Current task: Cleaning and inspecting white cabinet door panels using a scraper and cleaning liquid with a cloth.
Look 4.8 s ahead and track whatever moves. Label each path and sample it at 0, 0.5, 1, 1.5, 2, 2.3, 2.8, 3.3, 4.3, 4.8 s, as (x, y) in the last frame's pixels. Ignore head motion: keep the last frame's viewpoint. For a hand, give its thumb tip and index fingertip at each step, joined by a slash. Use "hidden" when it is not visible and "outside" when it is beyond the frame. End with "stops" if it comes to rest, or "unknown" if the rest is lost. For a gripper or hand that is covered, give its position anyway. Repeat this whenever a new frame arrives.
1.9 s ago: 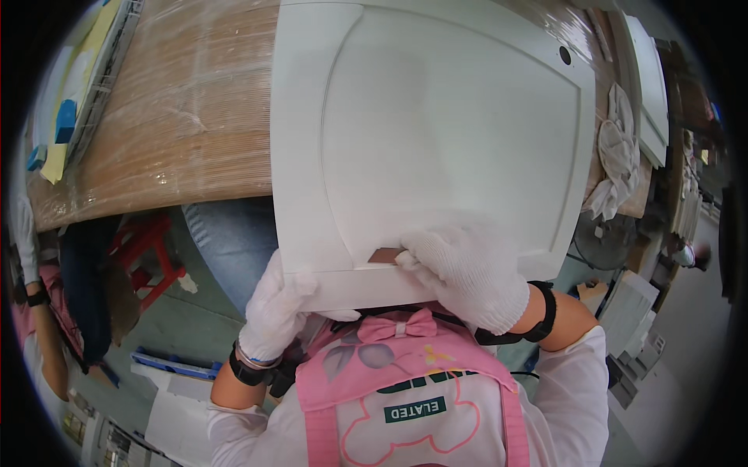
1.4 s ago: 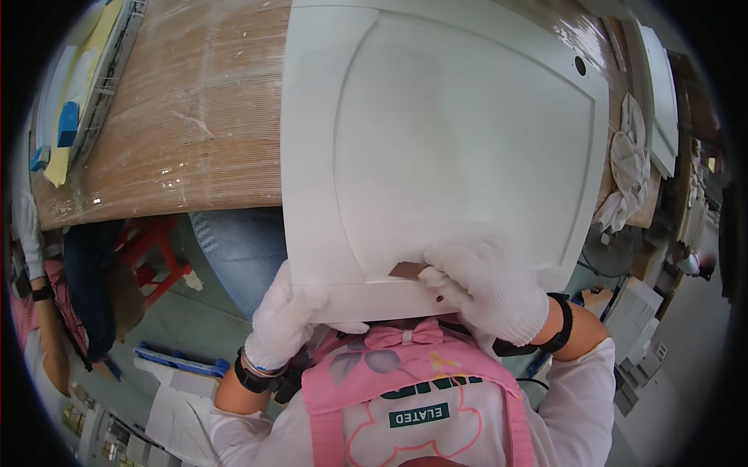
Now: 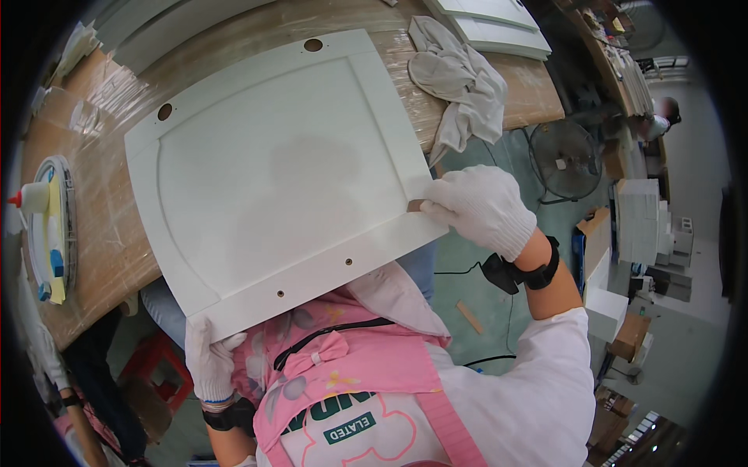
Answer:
white cabinet door panel: (286, 181) (283, 180) (290, 183) (297, 181) (295, 179) (297, 178) (247, 184) (186, 296) (184, 317) (184, 326)
flat metal scraper blade: (417, 205) hidden hidden hidden hidden (349, 239) (375, 145) hidden hidden hidden
left hand: (196, 317)/(205, 298) (199, 319)/(205, 299) (202, 320)/(209, 300) (208, 317)/(215, 296) (205, 314)/(212, 294) (208, 314)/(219, 296) (207, 321)/(213, 297) (196, 379)/(198, 372) (163, 402)/(170, 390) (158, 394)/(191, 395)
right hand: (434, 204)/(437, 199) (423, 215)/(419, 211) (424, 228)/(423, 222) (438, 222)/(437, 218) (429, 226)/(429, 221) (369, 242)/(378, 235) (386, 143)/(388, 159) (202, 92)/(196, 93) (150, 96)/(152, 100) (176, 81)/(181, 84)

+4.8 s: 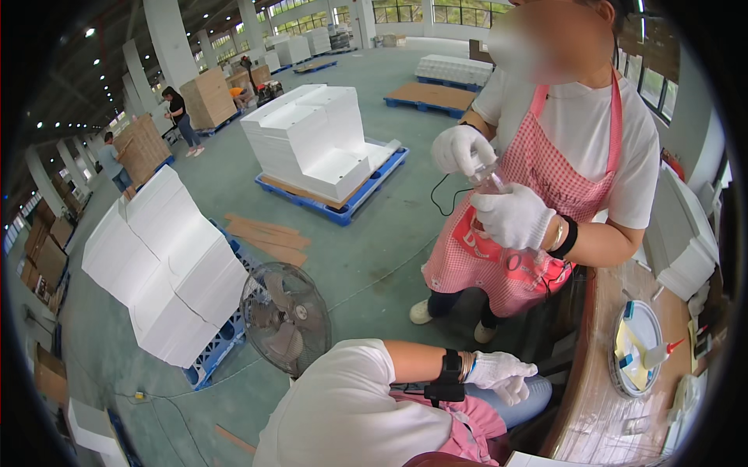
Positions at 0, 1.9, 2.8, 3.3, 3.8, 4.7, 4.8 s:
white cabinet door panel: (538, 461) (538, 461) outside outside outside outside outside
left hand: (534, 365)/(510, 388) (535, 399)/(532, 408) (516, 436)/(512, 439) (521, 441)/(514, 444) (529, 447)/(522, 454) (525, 451)/(515, 464) (526, 450)/(516, 464)

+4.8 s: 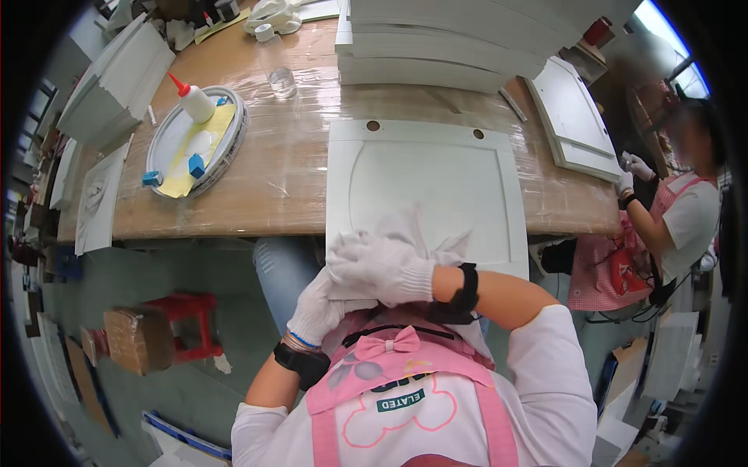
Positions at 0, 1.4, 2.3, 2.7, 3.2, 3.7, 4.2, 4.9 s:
white cabinet door panel: (423, 207) (430, 193) stops
white cleaning cloth: (395, 243) (484, 197) (479, 191) (475, 189) (475, 190) (478, 191) (483, 195) (488, 195)
clear plastic bottle with white cap: (276, 64) (264, 79) (255, 165) (259, 167) (265, 170) (270, 173) (285, 200) (267, 189)
left hand: (329, 264)/(353, 259) (279, 81)/(256, 72) (266, 124)/(251, 93) (292, 107)/(280, 81) (295, 122)/(286, 105) (283, 156)/(279, 151) (292, 191)/(290, 194) (294, 197)/(273, 176)
right hand: (360, 282)/(341, 267) (466, 203)/(471, 182) (452, 195)/(456, 182) (448, 194)/(450, 177) (448, 198)/(452, 181) (452, 198)/(452, 182) stops

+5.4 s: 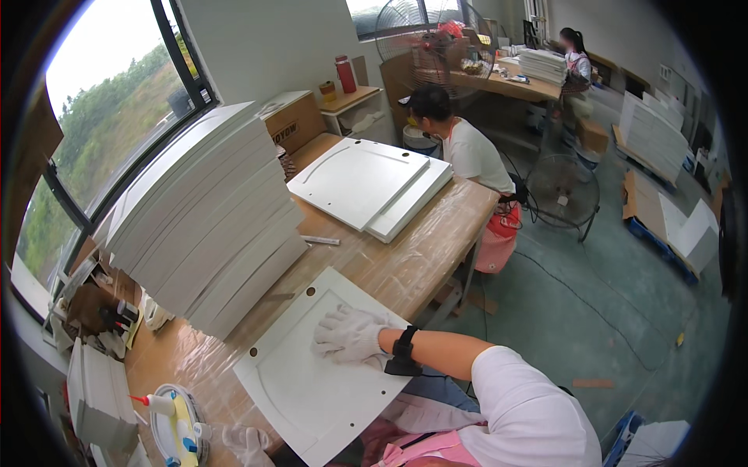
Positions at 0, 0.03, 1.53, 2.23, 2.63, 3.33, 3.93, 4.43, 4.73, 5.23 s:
white cleaning cloth: (348, 336) (348, 336) (338, 333) (342, 343) (341, 345) (345, 345) (346, 343) (314, 367) (258, 361) (277, 379)
clear plastic bottle with white cap: (231, 438) (232, 438) (233, 442) outside (287, 466) (243, 402) (198, 404) (204, 413) stops
left hand: (249, 438)/(230, 432) (249, 439)/(230, 432) (252, 443)/(218, 433) outside/(268, 463) outside/(266, 462) (248, 414)/(226, 392) (221, 406)/(189, 404) (252, 442)/(229, 444) (326, 450)/(336, 445) (331, 453)/(341, 451)
right hand: (336, 357)/(326, 348) (337, 357)/(327, 348) (337, 346)/(325, 330) (339, 349)/(324, 334) (337, 351)/(322, 337) (340, 350)/(326, 337) (336, 344)/(325, 332) (291, 357)/(294, 351) (244, 364)/(239, 351) (254, 382)/(259, 378)

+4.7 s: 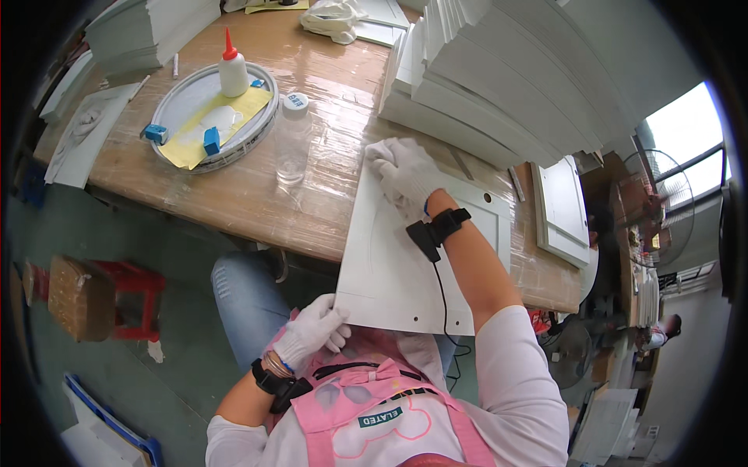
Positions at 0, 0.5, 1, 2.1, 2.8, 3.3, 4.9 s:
white cleaning cloth: (395, 175) (386, 205) (374, 215) (382, 274) (377, 255) (378, 267) (394, 288)
left hand: (344, 307)/(345, 306) (347, 315)/(349, 319) (351, 316)/(355, 318) (349, 308)/(354, 311) (352, 310)/(357, 311) (353, 307)/(360, 306) (348, 309)/(349, 311)
right hand: (383, 161)/(388, 146) (362, 180)/(365, 182) (353, 192)/(349, 189) (371, 265)/(353, 248) (349, 233)/(337, 223) (358, 263)/(346, 254) (375, 290)/(372, 279)

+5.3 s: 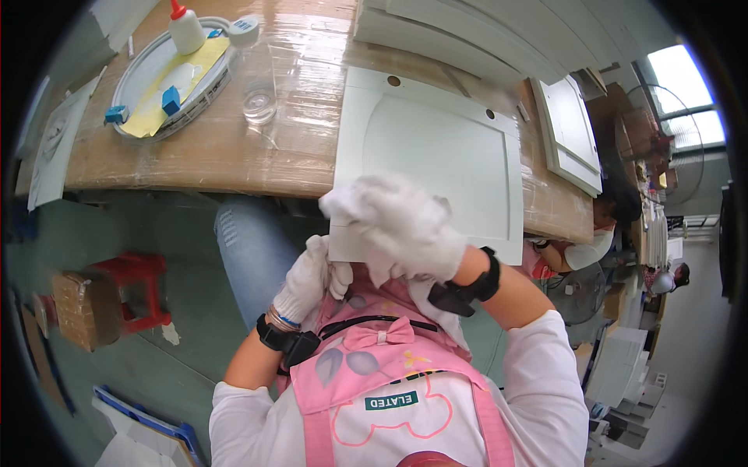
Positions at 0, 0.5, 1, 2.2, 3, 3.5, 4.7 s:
white cleaning cloth: (380, 228) (519, 256) (520, 263) (506, 155) (465, 136) (468, 136) (464, 128)
left hand: (324, 238)/(346, 249) (310, 235)/(315, 247) (320, 214)/(320, 207) (326, 208)/(327, 204) (334, 221)/(330, 213) (338, 219)/(334, 213) (338, 217)/(333, 214)
right hand: (368, 236)/(356, 210) (524, 244)/(529, 235) (532, 245)/(533, 236) (511, 125)/(512, 127) (464, 127)/(462, 116) (470, 118)/(465, 115) (454, 101)/(452, 101)

